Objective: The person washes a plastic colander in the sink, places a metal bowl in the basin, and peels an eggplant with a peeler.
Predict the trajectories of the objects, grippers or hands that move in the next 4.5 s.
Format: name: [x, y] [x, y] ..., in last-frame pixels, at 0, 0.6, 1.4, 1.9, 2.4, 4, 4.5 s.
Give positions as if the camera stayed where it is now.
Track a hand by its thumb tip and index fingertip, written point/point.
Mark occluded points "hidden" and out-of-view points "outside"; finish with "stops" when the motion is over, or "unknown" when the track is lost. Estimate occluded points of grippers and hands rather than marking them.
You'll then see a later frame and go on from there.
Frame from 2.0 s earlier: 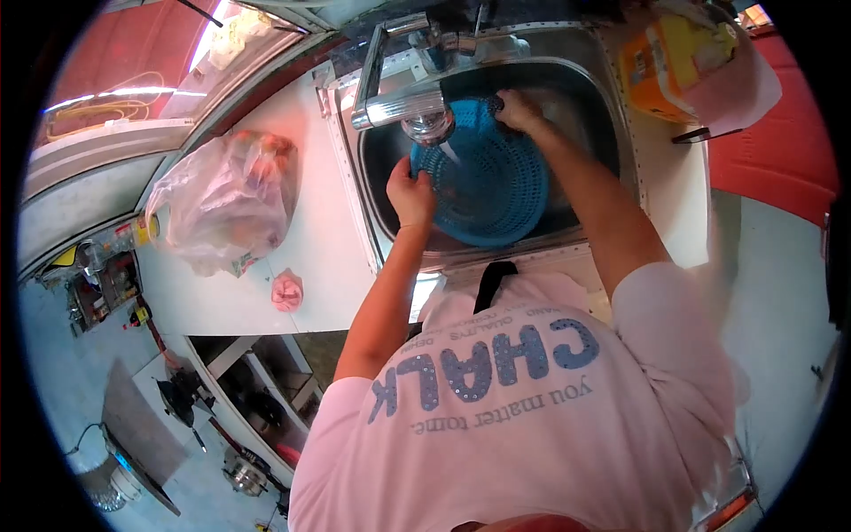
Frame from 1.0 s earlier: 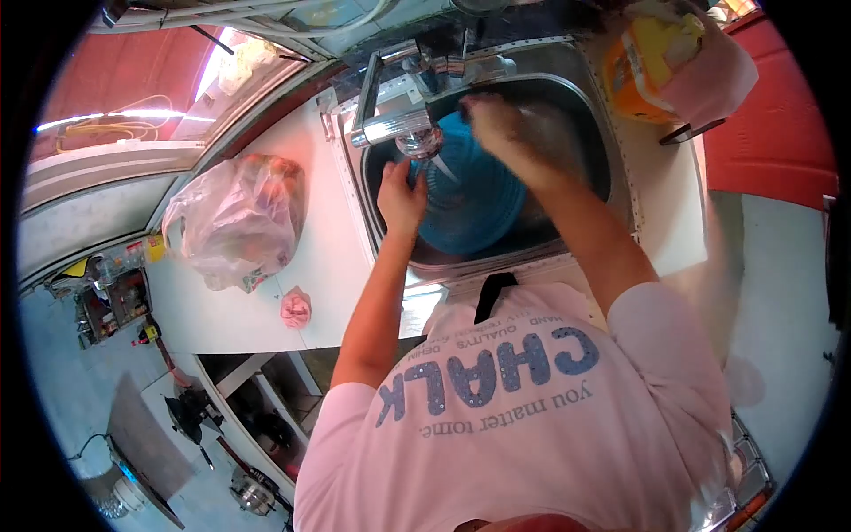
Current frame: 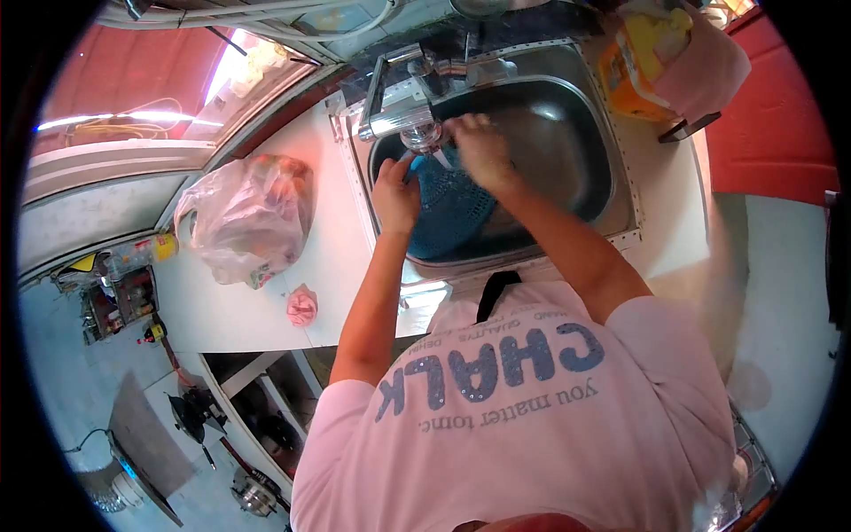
blue plastic colander: [449, 203] [447, 205] [449, 194] [451, 188] [472, 182] [419, 215] [502, 184]
dark steel wool scrubber: hidden hidden hidden [471, 114] [508, 74] hidden [579, 160]
left hand: [410, 175]/[412, 158] [408, 179]/[414, 158] [402, 192]/[402, 169] [398, 210]/[395, 197] [439, 236]/[449, 227] [414, 269]/[402, 247] [459, 222]/[438, 192]
right hand: [461, 140]/[451, 128] [436, 156]/[428, 144] [484, 137]/[479, 132] [478, 122]/[475, 100] [504, 88]/[497, 52] [562, 152]/[558, 143] [580, 153]/[582, 140]

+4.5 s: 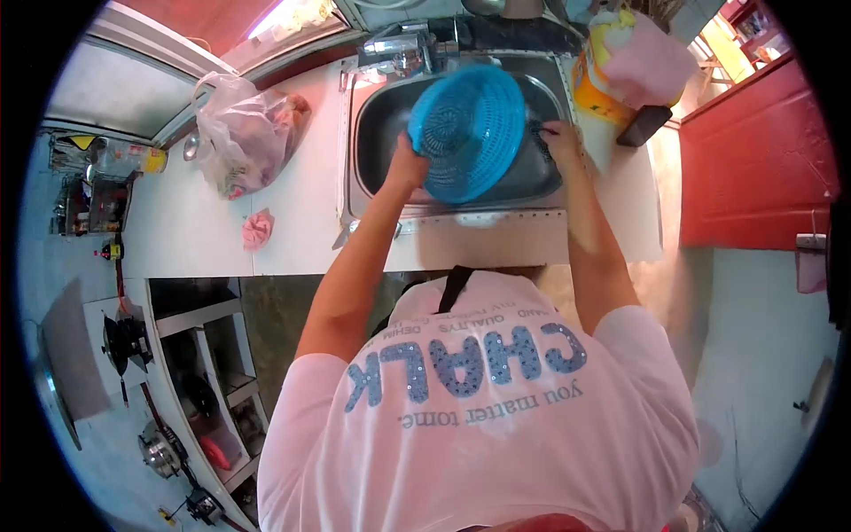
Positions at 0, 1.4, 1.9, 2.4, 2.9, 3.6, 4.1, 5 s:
blue plastic colander: [465, 133] [369, 146] [333, 147] [376, 146] [358, 141] [371, 143] [322, 136] [304, 122]
dark steel wool scrubber: [539, 133] hidden [505, 152] [607, 182] stops
translucent plastic bag of vegetables: [247, 137] [247, 137] [247, 137] [247, 137] [247, 137] [254, 138] [220, 146] [226, 147]
left hand: [421, 157]/[411, 129] [333, 201]/[321, 179] [340, 209]/[338, 193] [364, 203]/[371, 195] [336, 200]/[346, 191] [306, 140]/[309, 132] [261, 129]/[265, 121] [398, 240]/[373, 197]
right hand: [540, 129]/[544, 121] [513, 135]/[512, 125] [511, 143]/[516, 136] [612, 173]/[620, 165] [421, 154]/[425, 153] [385, 191]/[390, 184] [332, 160]/[338, 160] [457, 188]/[471, 165]

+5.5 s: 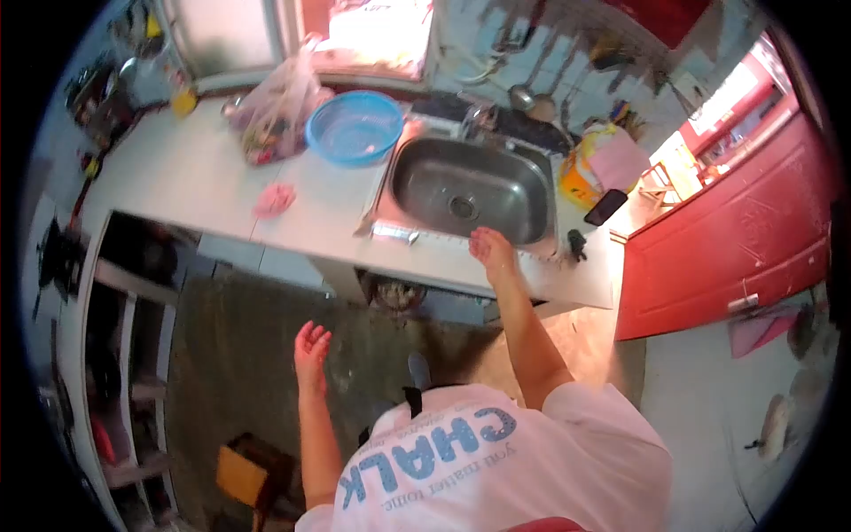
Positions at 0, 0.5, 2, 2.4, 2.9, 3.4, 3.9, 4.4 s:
long-handled steel ladle: hidden hidden [292, 201] [292, 201] [285, 258] [211, 273] [199, 300] [203, 276]
stack of dark metal basins: hidden hidden [285, 202] [302, 187] [290, 237] [270, 253] [276, 257] [262, 268]
left hand: [326, 338]/[314, 322] [266, 406]/[262, 396] [304, 427]/[304, 426] [310, 395]/[312, 393] [257, 306]/[266, 305] [254, 320]/[252, 315] [241, 355]/[237, 352] [242, 326]/[241, 323]
right hand: [484, 233]/[480, 229] [466, 270]/[461, 267] [305, 219]/[303, 227] [321, 194]/[319, 200] [308, 262]/[304, 266] [293, 257]/[297, 269] [302, 246]/[308, 253] [295, 262]/[293, 268]

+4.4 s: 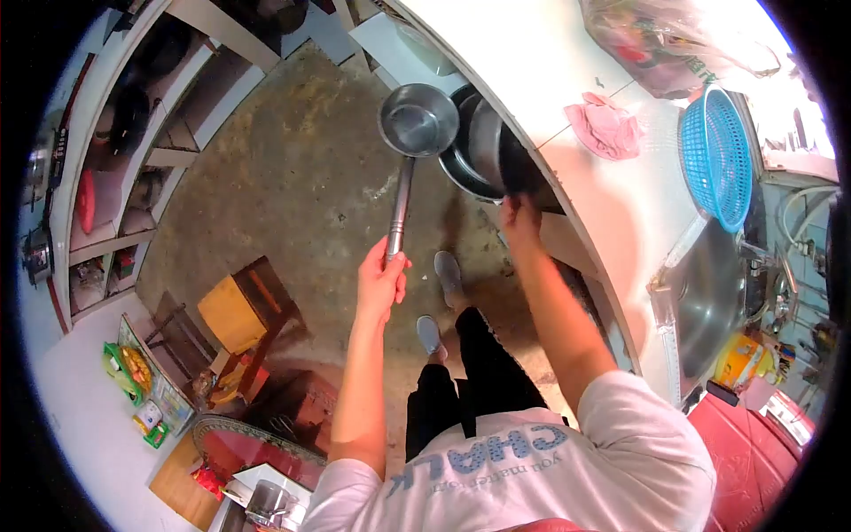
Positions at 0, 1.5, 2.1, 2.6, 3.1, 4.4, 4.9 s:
stainless steel bowl: [503, 149] [515, 323] [714, 338] [688, 304] stops
green vegetable peeler: hidden hidden [820, 356] [820, 356] [821, 355] [750, 392] [764, 355]
left hand: [403, 255]/[397, 236] [399, 208]/[407, 211] [378, 347]/[391, 345] [606, 314]/[618, 311] [667, 294]/[675, 287] [735, 398]/[729, 387] [764, 352]/[766, 327]
right hand: [522, 193]/[515, 197] [553, 364]/[549, 353] [698, 383]/[694, 381] [693, 338]/[685, 341] [819, 345]/[812, 351] [732, 392]/[736, 385] [741, 360]/[745, 349]

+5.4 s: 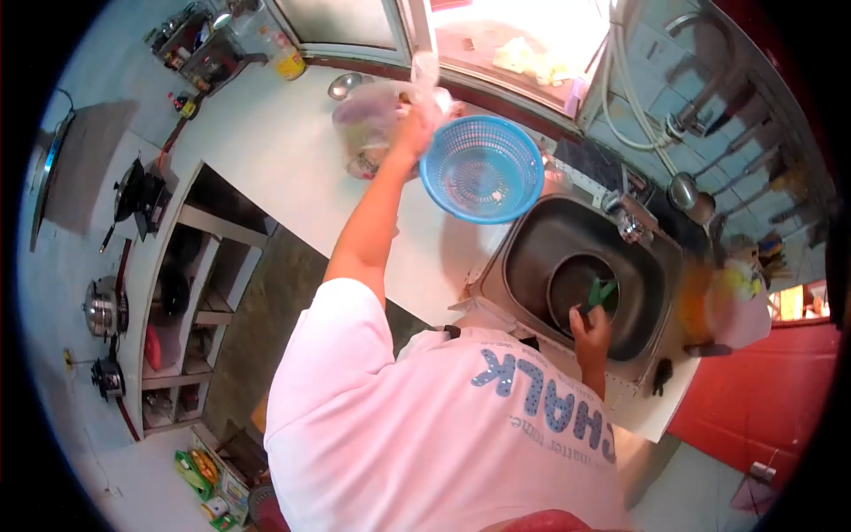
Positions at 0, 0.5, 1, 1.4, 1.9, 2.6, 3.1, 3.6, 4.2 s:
translucent plastic bag of vegetables: [380, 125] [384, 120] [381, 128] [384, 136] [382, 127] [403, 129] [405, 113] [400, 126] [400, 126]
green vegetable peeler: [597, 297] [567, 268] [550, 257] [557, 266] [443, 129] [453, 153] [521, 223] [510, 245] [611, 313]
long purple eggplant: hidden hidden hidden hidden hidden hidden hidden [330, 103] [557, 296]
left hand: [432, 124]/[421, 115] [332, 119]/[344, 119] [418, 122]/[421, 115] [409, 135]/[415, 130] [432, 161]/[443, 145] [407, 131]/[411, 128] [402, 121]/[397, 121] [334, 91]/[319, 80] [569, 252]/[587, 279]
right hand: [574, 312]/[580, 311] [551, 294]/[561, 294] [537, 285]/[545, 281] [545, 291]/[543, 279] [446, 153]/[440, 146] [464, 173]/[465, 165] [524, 246]/[529, 235] [511, 263]/[516, 250] [608, 317]/[592, 306]

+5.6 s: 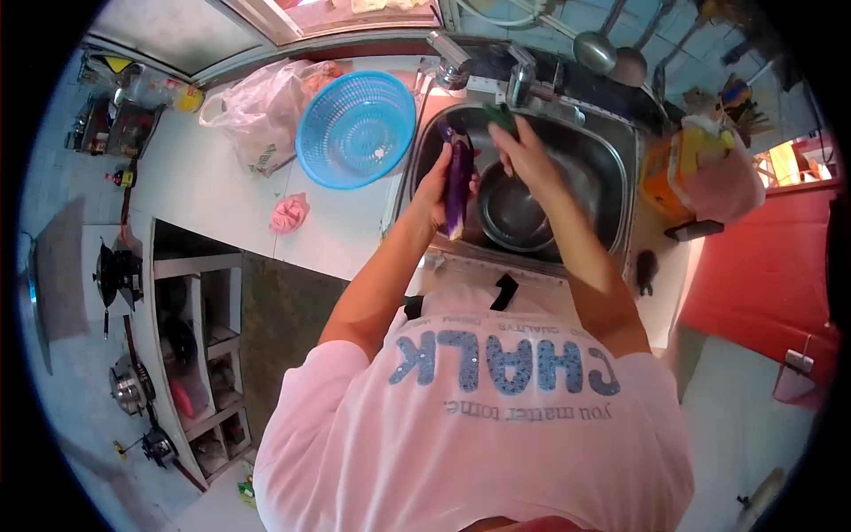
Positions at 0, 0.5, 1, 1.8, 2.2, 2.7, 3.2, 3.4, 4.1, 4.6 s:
green vegetable peeler: [503, 122] [524, 150] [514, 208] [514, 176] [542, 137] [526, 166] [539, 131] [529, 146] [526, 216] [526, 151]
long purple eggplant: [457, 184] [505, 182] [476, 142] [497, 151] [520, 170] [515, 166] [528, 169] [522, 163] [480, 137] [518, 181]
left hand: [446, 145]/[480, 154] [497, 132]/[522, 148] [452, 101]/[474, 105] [480, 105]/[505, 119] [512, 120]/[535, 139] [505, 114]/[527, 124] [519, 115]/[544, 130] [507, 107]/[534, 120] [449, 99]/[482, 103] [503, 127]/[534, 138]
right hand: [491, 130]/[494, 127] [526, 164]/[541, 140] [523, 219]/[531, 194] [523, 192]/[534, 166] [552, 155]/[564, 131] [536, 178]/[549, 151] [546, 147]/[563, 122] [537, 162]/[551, 136] [536, 222]/[545, 200] [530, 166]/[547, 137]

